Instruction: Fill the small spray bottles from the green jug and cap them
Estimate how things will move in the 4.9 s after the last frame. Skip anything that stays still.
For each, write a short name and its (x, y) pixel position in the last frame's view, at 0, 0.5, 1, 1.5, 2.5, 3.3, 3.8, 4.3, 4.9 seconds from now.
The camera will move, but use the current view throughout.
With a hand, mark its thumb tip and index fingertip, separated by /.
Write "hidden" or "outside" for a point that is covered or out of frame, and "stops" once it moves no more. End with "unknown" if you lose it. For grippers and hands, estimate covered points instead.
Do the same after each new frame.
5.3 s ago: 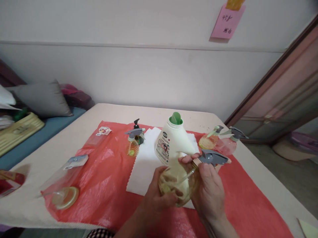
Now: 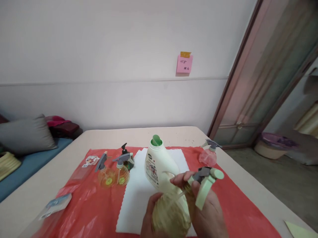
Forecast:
ribbed yellow-green bottle: (170, 213) (143, 180) (143, 167) (142, 153) (146, 147) (149, 143) (152, 135) (158, 124) (142, 155)
grey spray head with green trigger and green nozzle: (205, 178) (262, 177) (243, 169) (242, 167) (244, 167) (245, 167) (243, 167) stops
right hand: (193, 178)/(185, 180) (242, 160)/(231, 156) (226, 159)/(217, 158) (226, 160)/(216, 159) (228, 160)/(219, 158) (228, 160)/(217, 159) (226, 160)/(217, 158) (223, 160)/(214, 159) (227, 158)/(215, 157)

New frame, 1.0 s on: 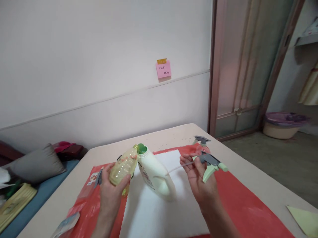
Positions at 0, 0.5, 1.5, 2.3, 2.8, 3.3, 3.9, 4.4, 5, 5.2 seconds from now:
ribbed yellow-green bottle: (129, 177) (125, 164) (127, 158) (128, 155) (130, 147) (134, 136) (127, 165) (154, 200) (154, 204) (152, 203)
grey spray head with green trigger and green nozzle: (212, 162) (212, 160) (213, 160) (214, 161) (213, 160) (211, 160) (212, 160) (218, 162) (173, 178) (172, 179)
right hand: (196, 156)/(193, 155) (197, 156)/(192, 156) (198, 157)/(194, 156) (198, 157)/(193, 156) (197, 157)/(193, 156) (195, 157)/(191, 157) (198, 154)/(192, 155) (205, 154)/(196, 153) (160, 182)/(157, 178) (157, 182)/(157, 178)

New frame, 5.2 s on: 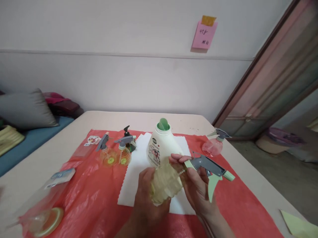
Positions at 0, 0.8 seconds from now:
ribbed yellow-green bottle: (166, 182) (173, 180)
left hand: (163, 191)/(154, 169) (172, 203)/(159, 169)
right hand: (189, 166)/(184, 160) (192, 158)/(188, 160)

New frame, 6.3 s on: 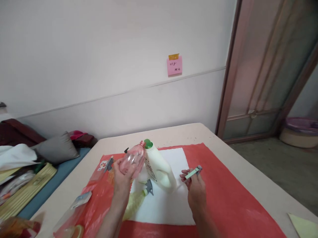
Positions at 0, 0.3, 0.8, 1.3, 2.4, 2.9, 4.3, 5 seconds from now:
clear pink bottle: hidden (133, 156) (132, 153) (133, 149) (133, 147) (134, 146) (141, 133) (134, 142)
grey spray head with pale green trigger and grey nozzle: (193, 173) (198, 173) (199, 173) (199, 173) (200, 173) stops
right hand: (190, 168)/(188, 170) (194, 167)/(191, 170) (195, 167)/(192, 171) (195, 167)/(192, 171) (196, 167)/(192, 171) stops

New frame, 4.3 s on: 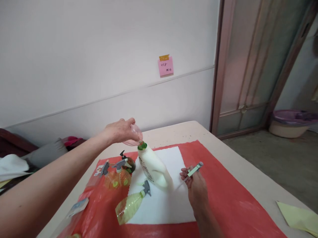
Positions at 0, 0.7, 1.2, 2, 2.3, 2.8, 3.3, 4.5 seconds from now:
clear pink bottle: (133, 135) (127, 144) (155, 196) (158, 198) (158, 199) (155, 198) (156, 196) (166, 197)
grey spray head with pale green trigger and grey nozzle: (195, 169) (195, 169) (190, 170) (181, 172) (176, 179) (176, 177) (177, 180) (187, 177)
left hand: (140, 137)/(134, 126) (130, 149)/(119, 138) (159, 203)/(144, 188) (161, 214)/(149, 190) (160, 214)/(146, 191) (159, 211)/(146, 194) (163, 212)/(146, 187) (148, 199)/(158, 193)

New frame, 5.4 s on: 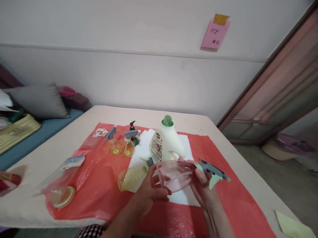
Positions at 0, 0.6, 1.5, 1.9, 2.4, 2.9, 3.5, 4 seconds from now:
ribbed yellow-green bottle: (132, 178) (132, 178) (132, 178) (132, 178) (130, 174) (121, 168) (111, 160) (109, 159)
grey spray head with green trigger and green nozzle: (150, 163) (150, 163) (150, 163) (150, 163) (150, 164) (129, 156) (103, 146) (108, 145)
clear pink bottle: (175, 176) (176, 179) (174, 179) (175, 180) (182, 183) (184, 180) (158, 188) (125, 163)
grey spray head with pale green trigger and grey nozzle: (214, 171) (213, 172) (210, 173) (212, 173) (217, 170) (219, 169) (186, 176) (124, 153)
left hand: (170, 194)/(163, 167) (168, 185)/(164, 171) (174, 196)/(162, 166) (172, 197)/(163, 167) (134, 179)/(140, 168) unknown
right hand: (195, 167)/(188, 162) (192, 168)/(187, 164) (189, 169)/(185, 164) (192, 168)/(188, 165) (198, 167)/(193, 165) (201, 164)/(195, 163) (168, 176)/(168, 171) (122, 162)/(125, 155)

